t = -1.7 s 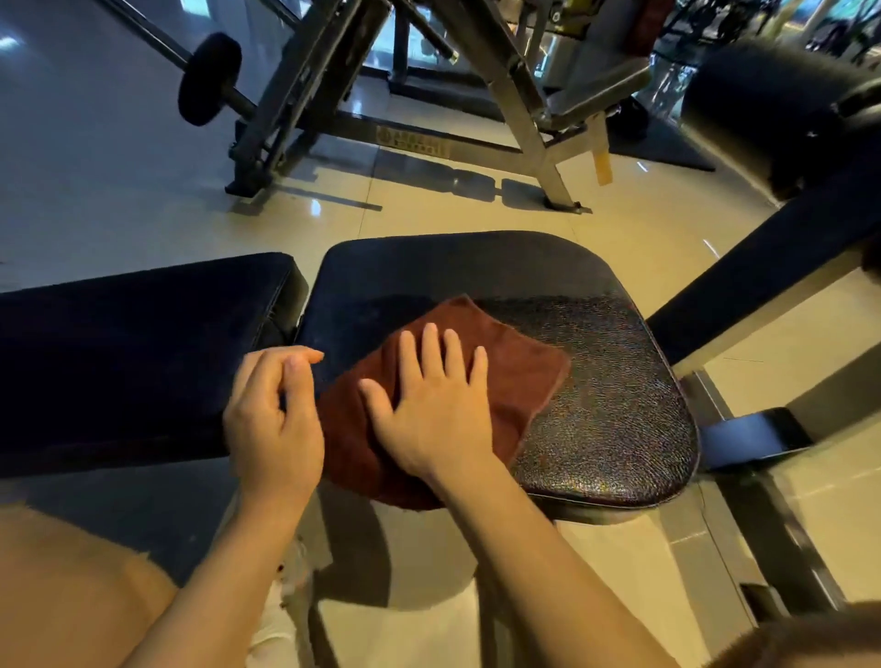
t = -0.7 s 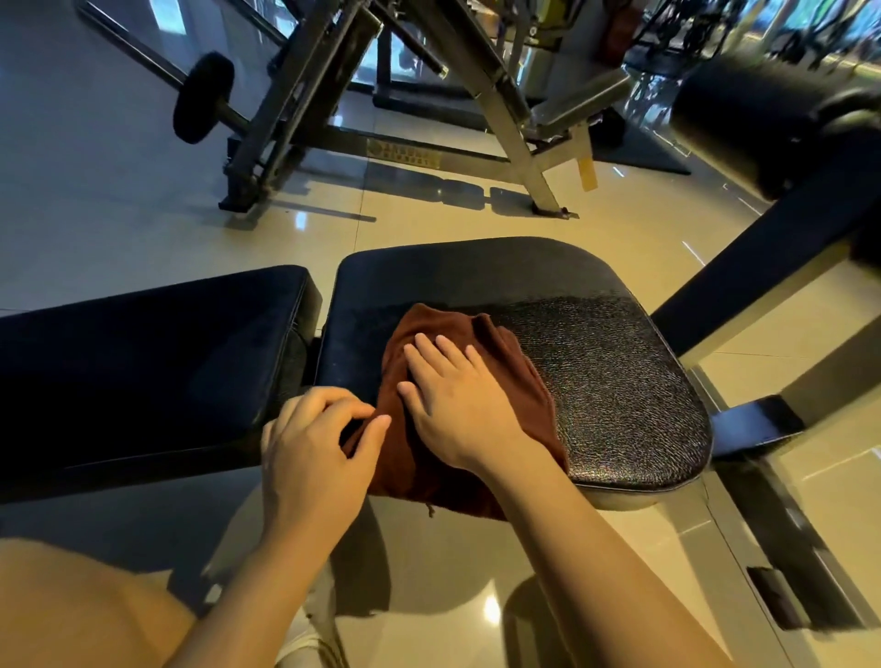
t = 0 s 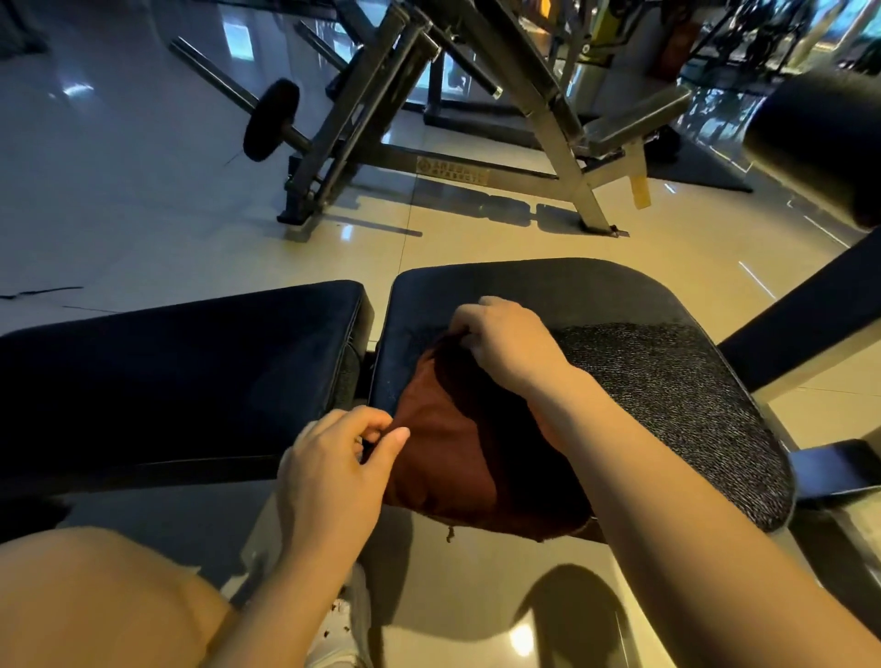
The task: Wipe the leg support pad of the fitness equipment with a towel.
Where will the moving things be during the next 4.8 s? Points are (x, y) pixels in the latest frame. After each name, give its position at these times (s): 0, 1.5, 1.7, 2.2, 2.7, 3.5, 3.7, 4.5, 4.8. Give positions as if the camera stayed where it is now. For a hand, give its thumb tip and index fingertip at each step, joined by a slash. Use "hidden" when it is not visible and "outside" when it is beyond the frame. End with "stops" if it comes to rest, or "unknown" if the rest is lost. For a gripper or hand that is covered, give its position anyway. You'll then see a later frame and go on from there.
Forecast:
reddish-brown towel: (475, 441) (639, 379) (639, 406) (664, 415) (639, 438) (689, 434) (797, 418) (831, 482) (693, 466)
left hand: (403, 432)/(393, 429) (519, 287)/(542, 287) (518, 336)/(522, 294) (530, 293)/(593, 301) (696, 327)/(728, 252) (774, 434)/(739, 347) (777, 529)/(745, 402) (722, 348)/(767, 363) (531, 348)/(536, 330)
right hand: (468, 332)/(450, 325) (820, 310)/(817, 324) (843, 364)/(819, 347) (863, 337)/outside (684, 308)/(691, 252) (762, 313)/(734, 301) (838, 289)/(844, 275) outside (608, 443)/(596, 391)

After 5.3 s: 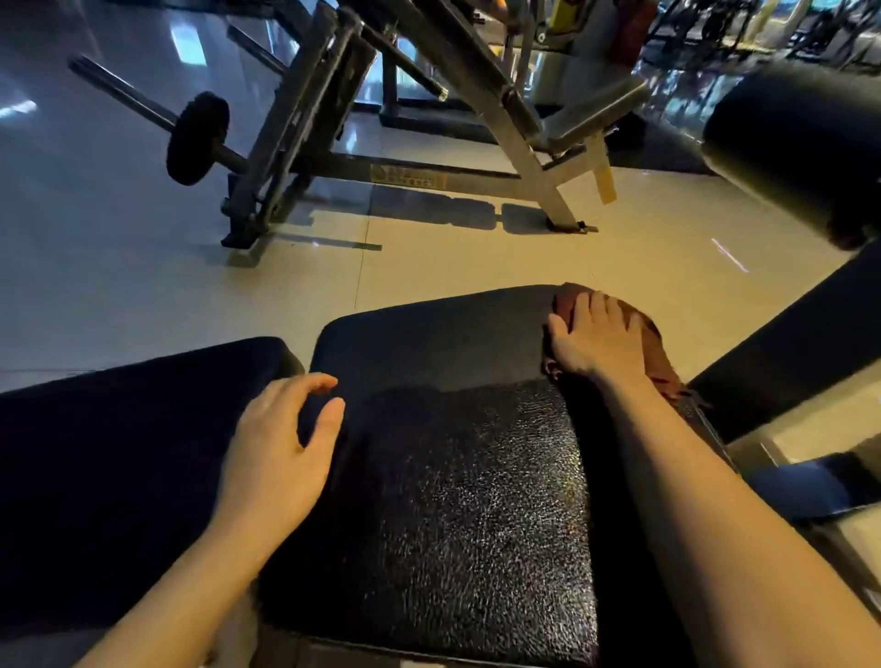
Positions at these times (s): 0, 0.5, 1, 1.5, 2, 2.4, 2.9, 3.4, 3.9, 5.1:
reddish-brown towel: (617, 344) (414, 350) (522, 376) (411, 479) (617, 578) (343, 547) (709, 612) (558, 620) (517, 588) (617, 626)
left hand: (336, 399)/(334, 373) (291, 370)/(294, 340) (262, 369)/(278, 341) (247, 427)/(268, 405) (262, 493)/(278, 479) (233, 482)/(254, 464) (327, 572)/(347, 574) (552, 533)/(572, 501) (452, 496)/(458, 473) (629, 554)/(643, 469)
right hand: (554, 315)/(585, 295) (353, 344)/(370, 308) (451, 343)/(500, 322) (350, 448)/(386, 395) (553, 518)/(599, 486) (250, 572)/(308, 513) (666, 583)/(700, 541) (465, 633)/(480, 585) (440, 600)/(467, 543) (624, 583)/(598, 530)

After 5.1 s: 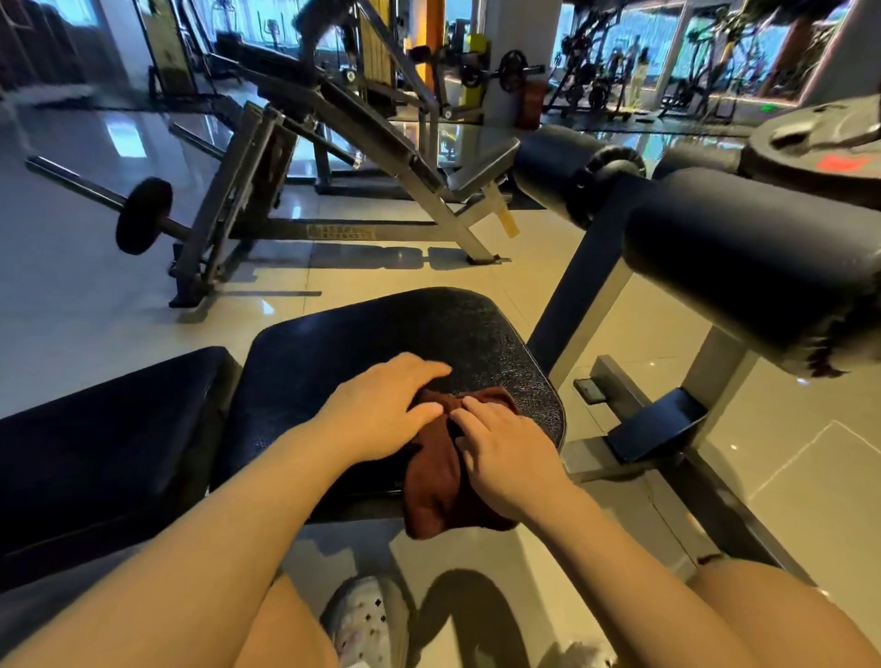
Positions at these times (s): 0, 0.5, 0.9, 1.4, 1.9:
reddish-brown towel: (452, 461) (496, 455) (546, 459) (611, 477) outside
left hand: (442, 404)/(453, 360) (503, 403)/(505, 389) (591, 396)/(604, 383) (600, 348)/(632, 346) (712, 378)/(726, 359)
right hand: (453, 434)/(449, 419) (514, 414)/(507, 397) (606, 426)/(596, 391) (667, 423)/(671, 410) outside

